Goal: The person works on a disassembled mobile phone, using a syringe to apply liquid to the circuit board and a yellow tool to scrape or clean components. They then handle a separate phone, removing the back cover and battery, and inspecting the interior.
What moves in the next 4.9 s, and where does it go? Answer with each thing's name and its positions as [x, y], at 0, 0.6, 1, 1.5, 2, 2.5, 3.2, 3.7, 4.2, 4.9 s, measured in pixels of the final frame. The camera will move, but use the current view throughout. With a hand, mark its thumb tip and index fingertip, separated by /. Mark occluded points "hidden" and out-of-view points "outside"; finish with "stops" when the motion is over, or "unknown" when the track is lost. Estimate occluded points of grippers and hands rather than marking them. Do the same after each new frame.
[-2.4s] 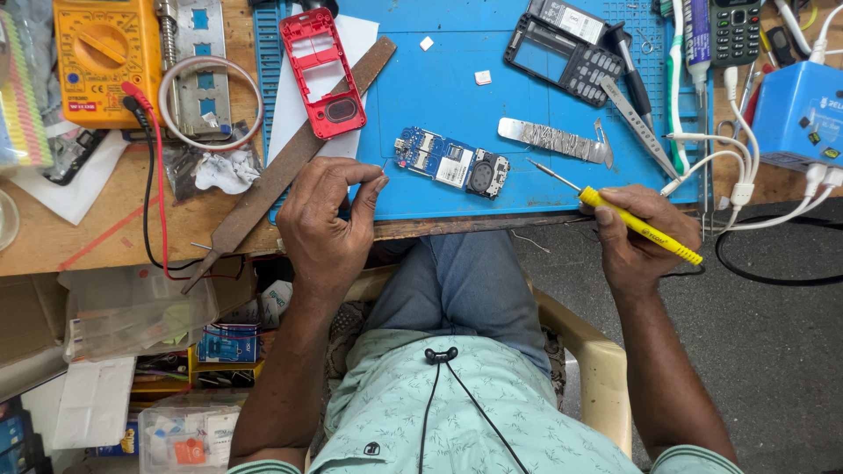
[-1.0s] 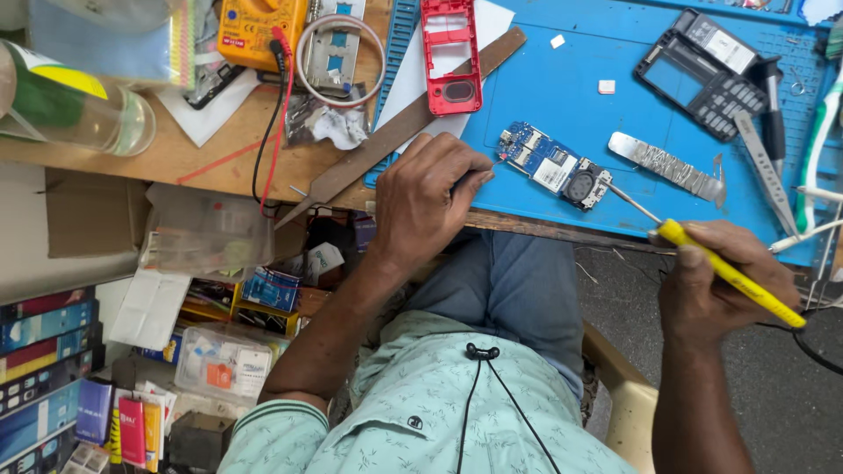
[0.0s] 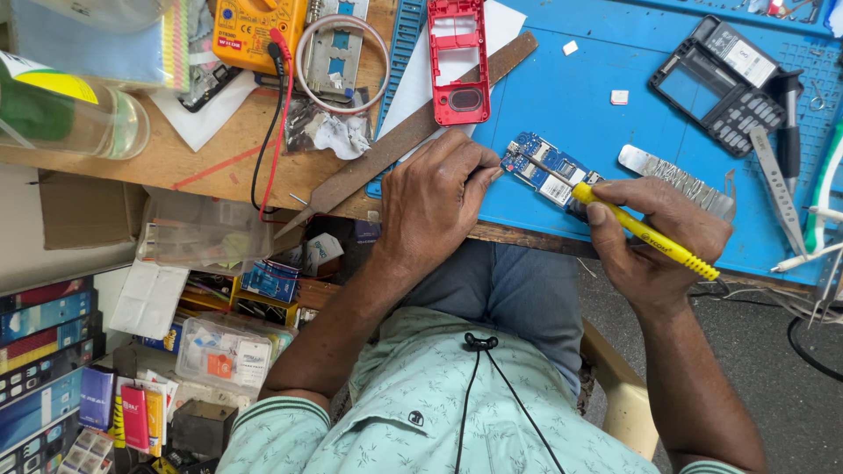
yellow soldering iron: [630, 224] [615, 220] [616, 220] [614, 220] [626, 221] [619, 220] [620, 219] [629, 218] [762, 260] [708, 286]
left hand: [497, 171]/[489, 167] [499, 173]/[488, 169] [502, 173]/[490, 170] [501, 174]/[490, 170] [502, 174]/[491, 170] [501, 174]/[492, 170] [503, 173]/[492, 170] [503, 174]/[492, 170] [485, 176]/[478, 169] [478, 180]/[466, 170]
right hand: [595, 199]/[604, 191] [578, 199]/[591, 187] [578, 198]/[590, 188] [575, 198]/[587, 189] [587, 196]/[596, 189] [580, 199]/[592, 193] [584, 195]/[594, 190] [595, 195]/[602, 192] [738, 238]/[747, 219] [684, 256]/[693, 246]

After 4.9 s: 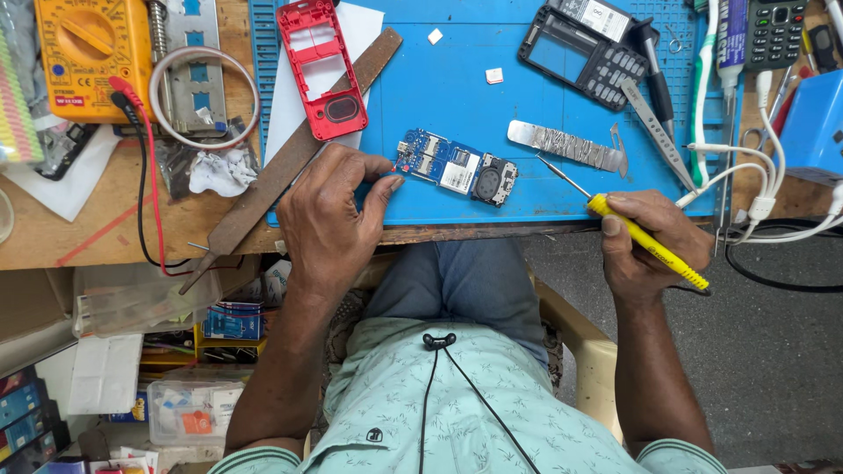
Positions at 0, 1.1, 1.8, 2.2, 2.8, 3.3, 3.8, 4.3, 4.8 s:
yellow soldering iron: [636, 233] [653, 216] [586, 296] [665, 269] [681, 248] [683, 257] [682, 256] [702, 242] [578, 210]
left hand: [398, 180]/[383, 174] [412, 173]/[399, 163] [387, 177]/[371, 171] [390, 175]/[373, 169] [396, 179]/[378, 170] [394, 180]/[375, 173] [395, 180]/[376, 173] [397, 179]/[378, 172] [423, 168]/[406, 158]
right hand: [609, 210]/[616, 199] [624, 197]/[627, 182] [563, 302]/[581, 279] [651, 258]/[653, 239] [665, 229]/[658, 218] [665, 240]/[658, 228] [663, 239]/[656, 228] [689, 229]/[680, 218] [550, 197]/[559, 178]

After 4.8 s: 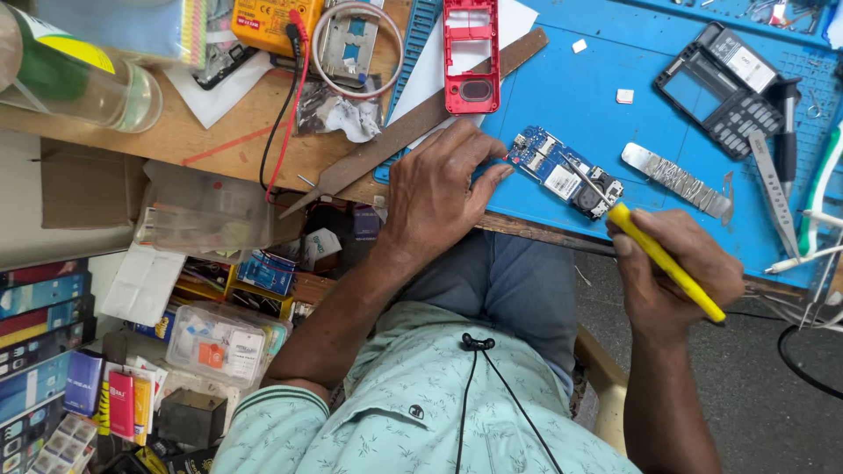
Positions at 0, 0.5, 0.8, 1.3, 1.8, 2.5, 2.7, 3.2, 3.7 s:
yellow soldering iron: [653, 250] [619, 229] [616, 228] [613, 226] [625, 228] [617, 226] [615, 225] stops
right hand: [627, 231]/[642, 214] [588, 205]/[597, 191] [585, 208]/[594, 193] [582, 205]/[591, 192] [589, 205]/[599, 193] [584, 205]/[594, 191] [582, 205]/[591, 190] stops

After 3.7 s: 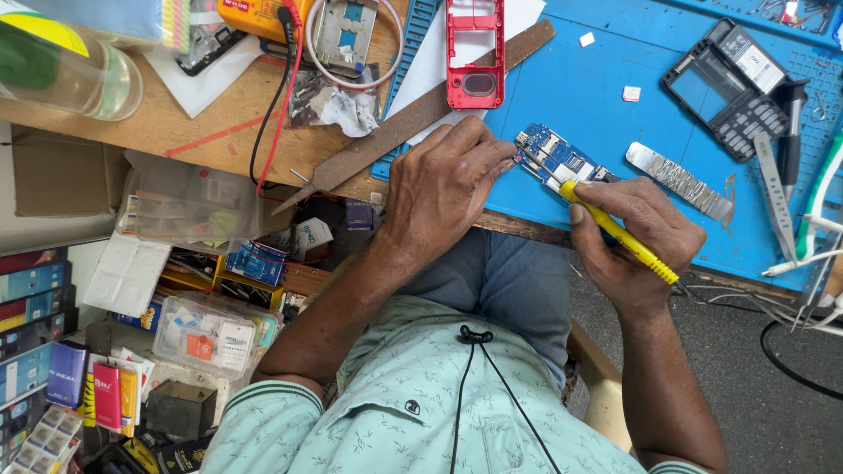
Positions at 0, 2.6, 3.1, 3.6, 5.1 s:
yellow soldering iron: [607, 222] outside hidden hidden outside
right hand: [575, 202]/[584, 188] outside unknown

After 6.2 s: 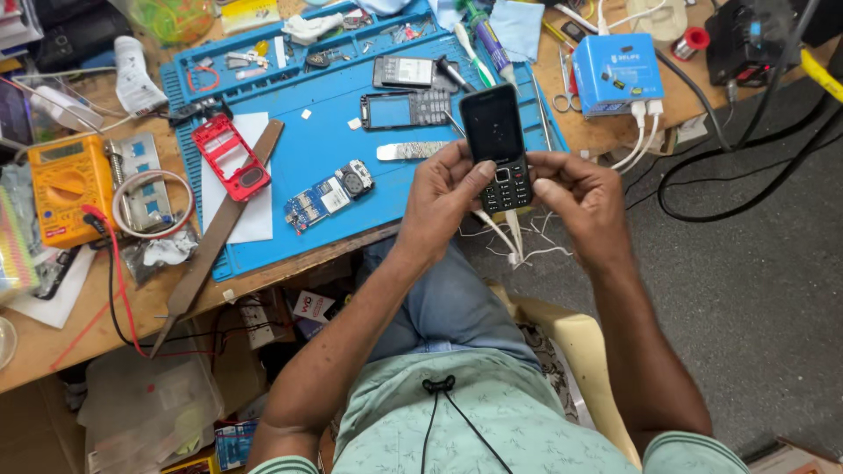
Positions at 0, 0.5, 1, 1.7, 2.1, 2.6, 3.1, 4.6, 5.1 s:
dark green keypad phone: [498, 149] [516, 187] [528, 222] [391, 178] [343, 298] [358, 331] [375, 327] [380, 341] [343, 261]
dark green phone back cover: hidden hidden hidden hidden [372, 280] [381, 316] [399, 320] [500, 257] [474, 79]
phone battery with white label: hidden hidden hidden hidden hidden hidden hidden [413, 340] [391, 238]
white multi-head charging cable: [515, 257] [515, 257] [515, 257] [498, 300] [478, 333] hidden hidden hidden hidden
left hand: [489, 165]/[496, 148] [503, 198]/[512, 182] [514, 227]/[522, 216] [402, 177]/[395, 151] [324, 264]/[384, 245] [364, 293]/[348, 271] [370, 290]/[373, 284] [353, 318]/[380, 275] [317, 232]/[351, 186]
right hand: [544, 181]/[536, 155] [530, 211]/[528, 188] [539, 243]/[539, 220] [500, 287]/[490, 292] [462, 279]/[449, 270] [425, 339]/[406, 322] [426, 333]/[409, 319] [537, 234]/[519, 215] [518, 106]/[502, 75]

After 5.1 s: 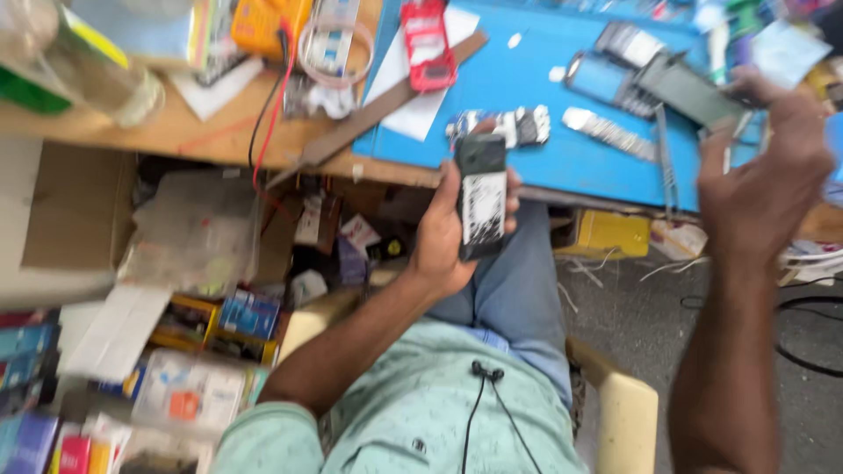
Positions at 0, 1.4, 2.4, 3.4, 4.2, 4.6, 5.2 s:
dark green keypad phone: [482, 196] [462, 180] [447, 192] [486, 301] [492, 304] [492, 306] [518, 309]
phone battery with white label: [483, 208] [755, 99] [755, 99] hidden hidden hidden hidden
small white SIM card: [514, 39] [514, 39] hidden [528, 280] [498, 284] [487, 282] [590, 297]
left hand: [440, 162]/[490, 137] [419, 149]/[461, 114] [438, 232]/[399, 170] [458, 291]/[490, 267] [469, 304]/[485, 271] [469, 311]/[483, 274] [488, 298]/[518, 265]
right hand: [710, 144]/[720, 103] [779, 66]/[774, 62] [565, 122]/[566, 123] [536, 291]/[542, 278] [501, 292]/[506, 282] [493, 295]/[500, 287] [603, 305]/[612, 309]

